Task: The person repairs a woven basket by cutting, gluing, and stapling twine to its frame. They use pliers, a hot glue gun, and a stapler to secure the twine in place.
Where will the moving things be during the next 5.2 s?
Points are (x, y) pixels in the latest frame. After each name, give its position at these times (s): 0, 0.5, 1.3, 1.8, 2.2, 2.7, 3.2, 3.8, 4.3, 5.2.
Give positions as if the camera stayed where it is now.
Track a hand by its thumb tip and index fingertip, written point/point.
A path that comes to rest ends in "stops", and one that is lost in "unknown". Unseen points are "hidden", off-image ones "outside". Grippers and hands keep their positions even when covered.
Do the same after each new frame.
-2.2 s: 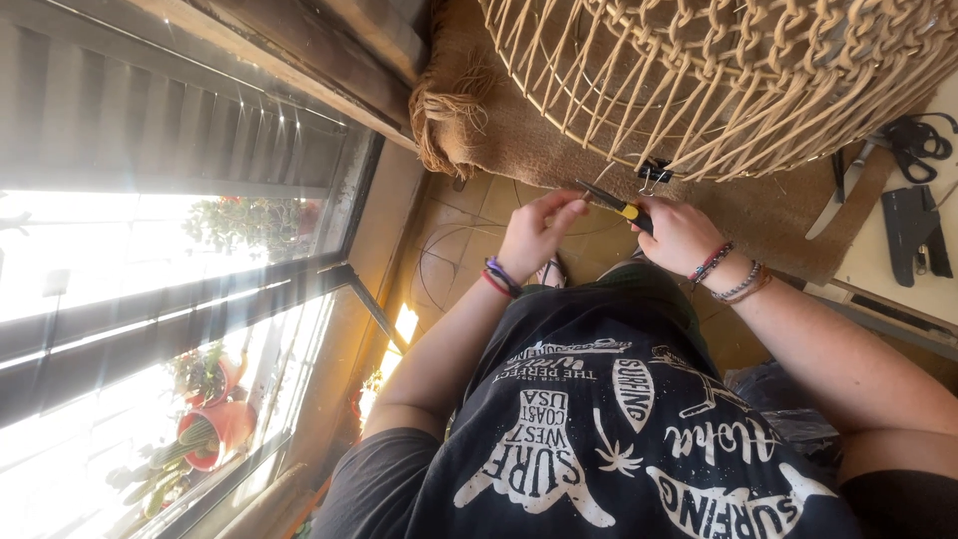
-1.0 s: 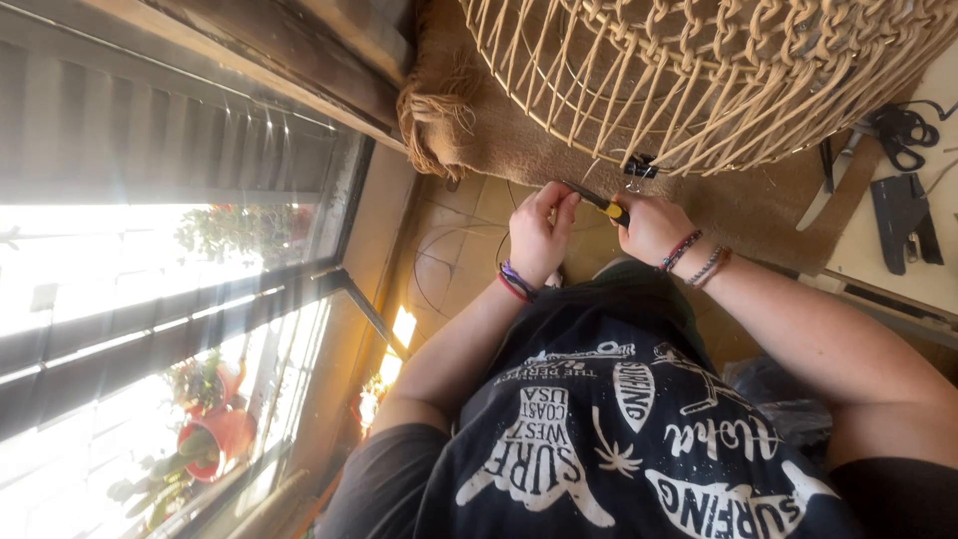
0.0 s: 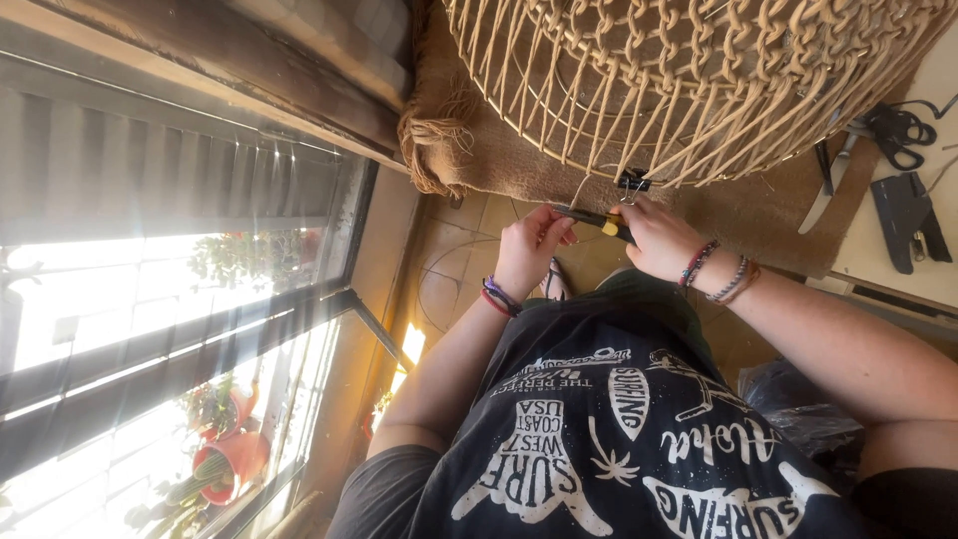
yellow and black pliers: (608, 226) (619, 225) (781, 214) stops
dark grey stapler: (907, 219) (907, 219) outside outside (848, 206) (652, 232) (588, 213) (580, 206) (586, 210) (645, 209)
left hand: (568, 219)/(571, 229) (568, 224)/(563, 217) (849, 253)/(882, 226) (821, 253)/(837, 233) (599, 221)/(599, 229) (561, 205)/(567, 208) (554, 207)/(559, 218) (558, 212)/(557, 217) (559, 209)/(559, 216) (560, 209)/(558, 195)
right hand: (629, 245)/(617, 217) (636, 245)/(627, 210) (879, 252)/(955, 221) (919, 246)/(870, 260) (783, 271)/(743, 238) (639, 259)/(659, 248) (590, 241)/(593, 218) (584, 241)/(594, 215) (590, 238)/(606, 229) (644, 235)/(665, 211)

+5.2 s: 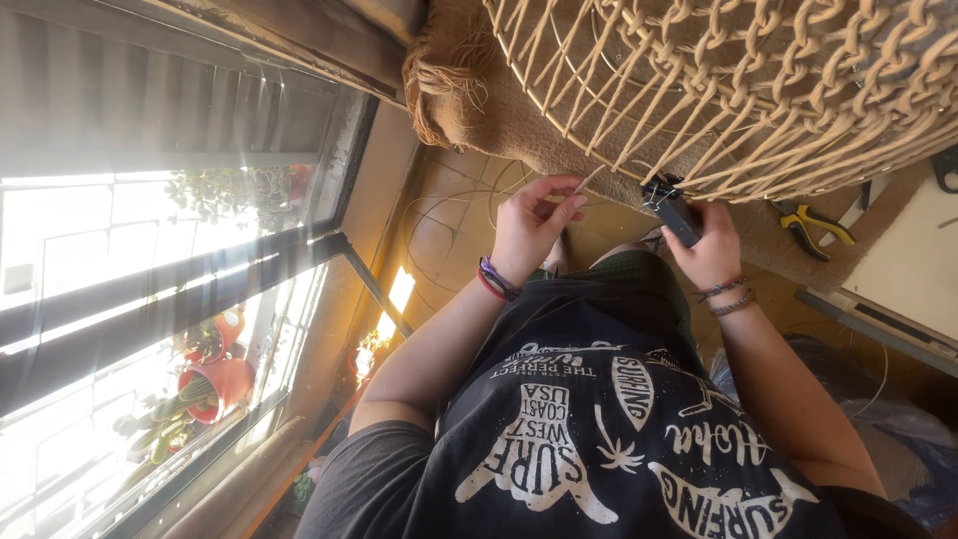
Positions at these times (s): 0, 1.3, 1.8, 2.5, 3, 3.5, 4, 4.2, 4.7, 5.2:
yellow and black pliers: (807, 223) (807, 223) (807, 223) (807, 223) (807, 223) (807, 223) (807, 223) (807, 223) (805, 216) (658, 226)
dark grey stapler: (674, 213) hidden hidden hidden (754, 159) (729, 171) (670, 160) (678, 168) stops
long strand of tan twine: (578, 189) (587, 194) (593, 181) (592, 178) (596, 174) (613, 180) (603, 186) (604, 184) (600, 190) (596, 192)
left hand: (580, 200)/(580, 184) (603, 181)/(591, 185) (600, 178)/(590, 188) (602, 185)/(593, 177) (606, 177)/(602, 161) (615, 200)/(609, 184) (601, 196)/(602, 193) (602, 198)/(599, 198) (597, 199)/(592, 203) (588, 196)/(588, 205)
right hand: (661, 227)/(689, 204) (760, 185)/(800, 125) (782, 162)/(810, 88) (792, 159)/(818, 82) (773, 180)/(810, 111) (739, 191)/(789, 138) (675, 175)/(718, 134) (734, 176)/(776, 157) (801, 234)/(835, 214) (679, 232)/(669, 215)

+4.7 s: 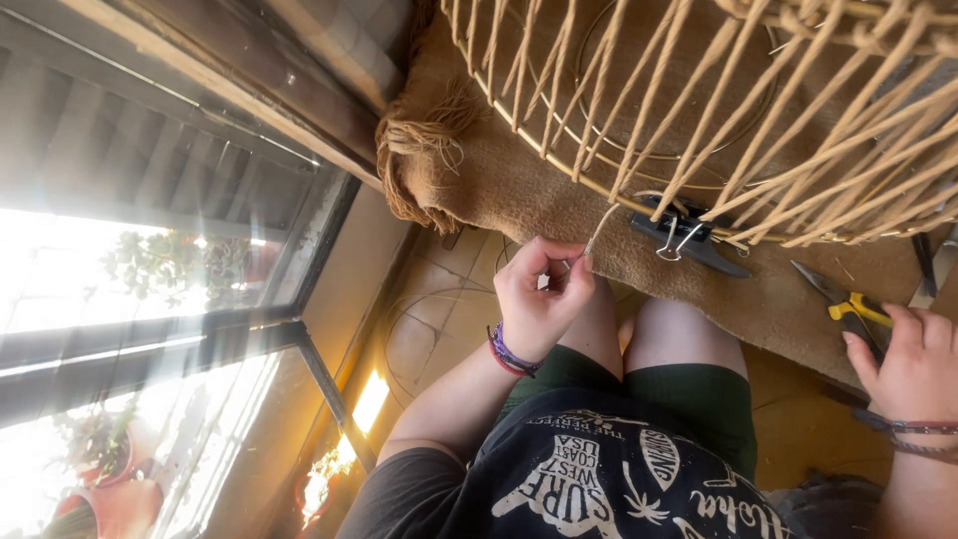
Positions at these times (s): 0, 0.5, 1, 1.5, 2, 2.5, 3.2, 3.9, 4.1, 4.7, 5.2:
yellow and black pliers: (855, 307) (672, 304) (654, 298) (661, 306) (656, 291) (703, 274) (814, 270) stops
black tweezers: (924, 262) (924, 262) hidden hidden hidden hidden hidden (914, 242) (911, 245) (661, 269) (618, 273)
left hand: (586, 258)/(580, 263) (574, 252)/(573, 263) (573, 250)/(569, 256) (580, 265)/(573, 263) (583, 265)/(577, 265) (584, 272)/(594, 259) (585, 259)/(579, 273) (629, 268)/(636, 262) (608, 258)/(623, 226) (584, 249)/(577, 220) (585, 260)/(580, 236)
right hand: (852, 332)/(892, 307) (698, 317)/(682, 294) (688, 335)/(671, 285) (688, 338)/(653, 320) (682, 316)/(666, 285) (731, 274)/(723, 241) (740, 261)/(796, 252) (900, 250)/(926, 235) (906, 256)/(916, 241) (683, 285)/(678, 258) (653, 287)/(645, 273)

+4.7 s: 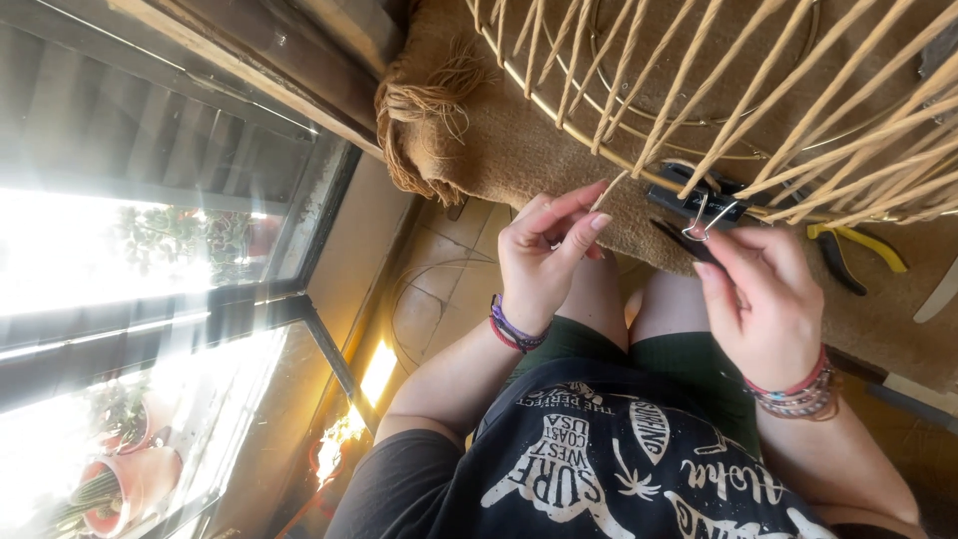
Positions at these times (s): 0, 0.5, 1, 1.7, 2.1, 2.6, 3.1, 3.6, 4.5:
black tweezers: (690, 246) (646, 250) (645, 249) (648, 246) (647, 242) (648, 241) (647, 238) (643, 238) (644, 245)
long strand of tan twine: (596, 205) (601, 220) (607, 221) (614, 221) (616, 220) (617, 218) stops
left hand: (603, 222)/(596, 191) (604, 234)/(599, 208) (594, 234)/(604, 217) stops
right hand: (708, 261)/(704, 232) (676, 264)/(669, 249) (679, 274)/(663, 255) (694, 264)/(664, 256) (684, 256)/(668, 251) (690, 256)/(664, 249) (685, 258)/(663, 246) (678, 258)/(661, 247) (670, 264)/(661, 245)

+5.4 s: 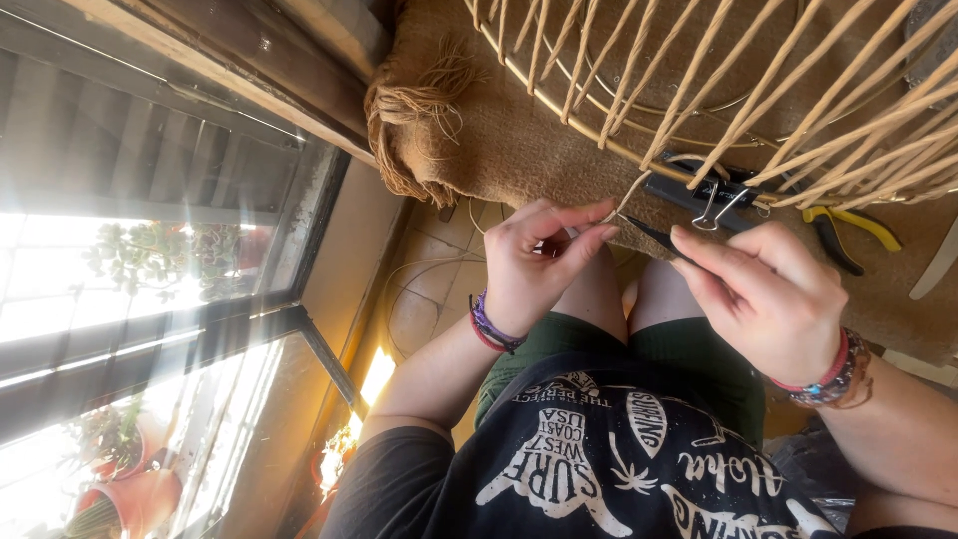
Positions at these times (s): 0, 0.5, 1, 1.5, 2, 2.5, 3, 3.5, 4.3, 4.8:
black tweezers: (659, 238) (664, 261) (650, 253) stops
long strand of tan twine: (615, 211) (605, 223) (601, 230) stops
left hand: (615, 233)/(607, 207) (600, 244)/(606, 213) (596, 249)/(605, 222) (595, 249)/(603, 227) stops
right hand: (684, 249)/(682, 236) (705, 278)/(694, 269) (688, 270)/(673, 257) (687, 273)/(673, 258) (688, 273)/(671, 258) (686, 279)/(670, 262) (689, 274)/(671, 261) (690, 275)/(669, 262) (696, 280)/(677, 264) (694, 282)/(670, 263)

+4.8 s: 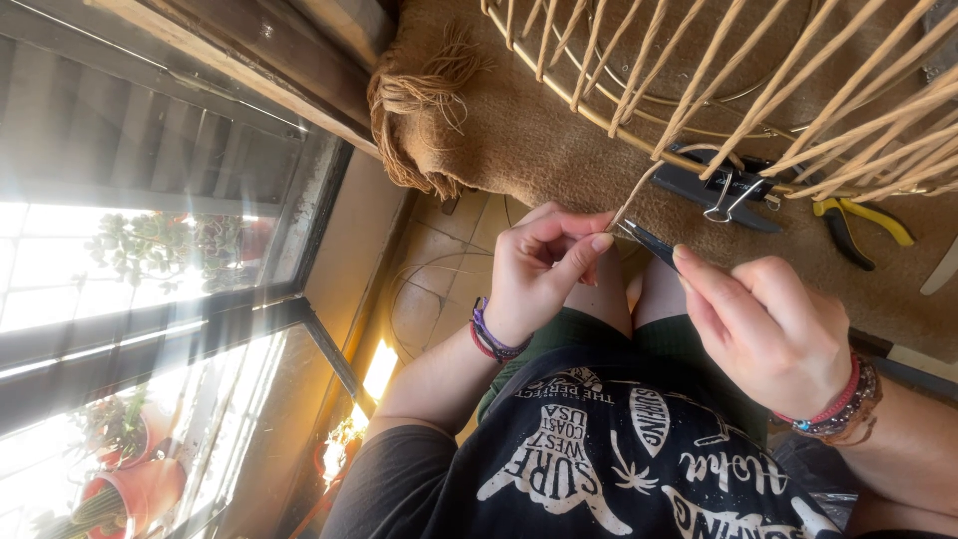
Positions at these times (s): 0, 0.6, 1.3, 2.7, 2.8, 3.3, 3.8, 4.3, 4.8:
black tweezers: (659, 247) (658, 242) (678, 252) (668, 242) (665, 244) (658, 235) stops
right hand: (704, 276)/(681, 257) (697, 278)/(678, 249) (690, 258)/(683, 243) (690, 266)/(680, 235) (687, 259)/(681, 244) (694, 249)/(684, 245) (696, 248)/(685, 237) (713, 250)/(684, 239) (689, 259)/(681, 243)

